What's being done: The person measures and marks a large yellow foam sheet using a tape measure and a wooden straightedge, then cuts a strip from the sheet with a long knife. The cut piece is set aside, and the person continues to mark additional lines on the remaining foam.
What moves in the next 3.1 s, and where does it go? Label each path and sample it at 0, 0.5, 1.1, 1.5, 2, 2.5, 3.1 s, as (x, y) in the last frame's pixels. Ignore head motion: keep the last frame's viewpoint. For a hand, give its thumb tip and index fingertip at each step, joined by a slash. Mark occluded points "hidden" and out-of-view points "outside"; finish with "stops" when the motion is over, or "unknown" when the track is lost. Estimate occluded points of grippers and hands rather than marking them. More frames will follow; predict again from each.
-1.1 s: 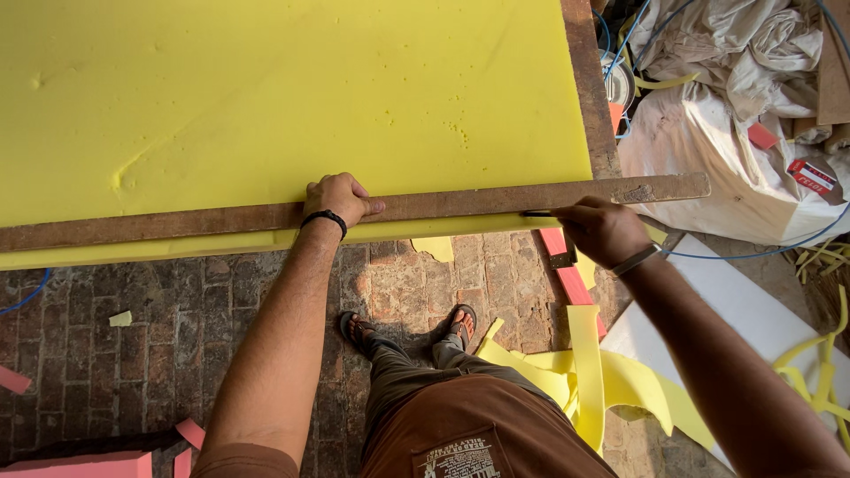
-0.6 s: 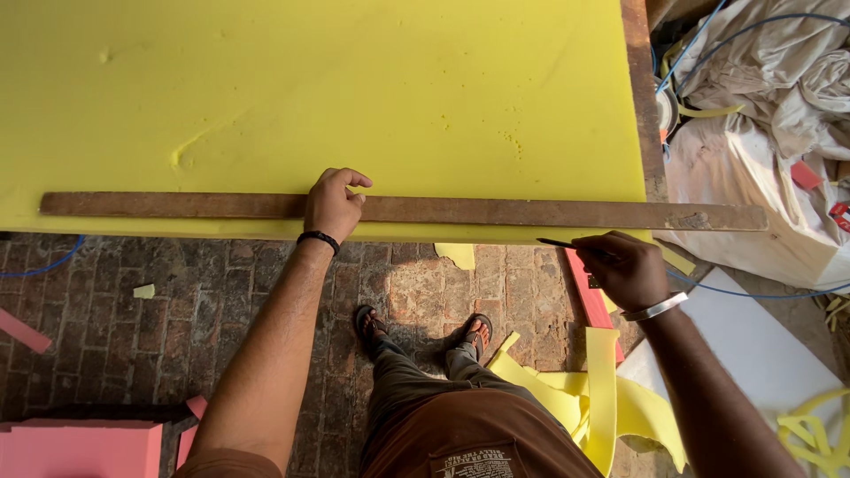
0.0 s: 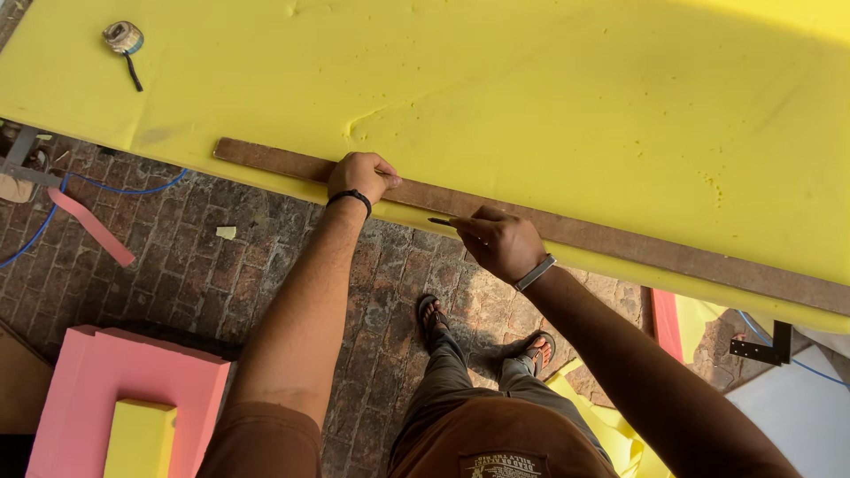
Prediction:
long wooden straightedge: (558, 228) (548, 228) (539, 218) (537, 233) (562, 282) (579, 356) (485, 314)
dark pen: (452, 223) (398, 206) (725, 287) outside (836, 374) (740, 389) (596, 316)
left hand: (401, 182)/(391, 179) (409, 188)/(390, 182) (467, 197)/(460, 174) (601, 275)/(588, 226) (582, 312)/(593, 278) (569, 371)/(567, 343) (427, 364)/(419, 338)
right hand: (463, 233)/(456, 223) (413, 214)/(404, 206) (754, 309)/(740, 294) outside (836, 393)/(835, 386) (754, 377)/(747, 365) (582, 328)/(579, 318)

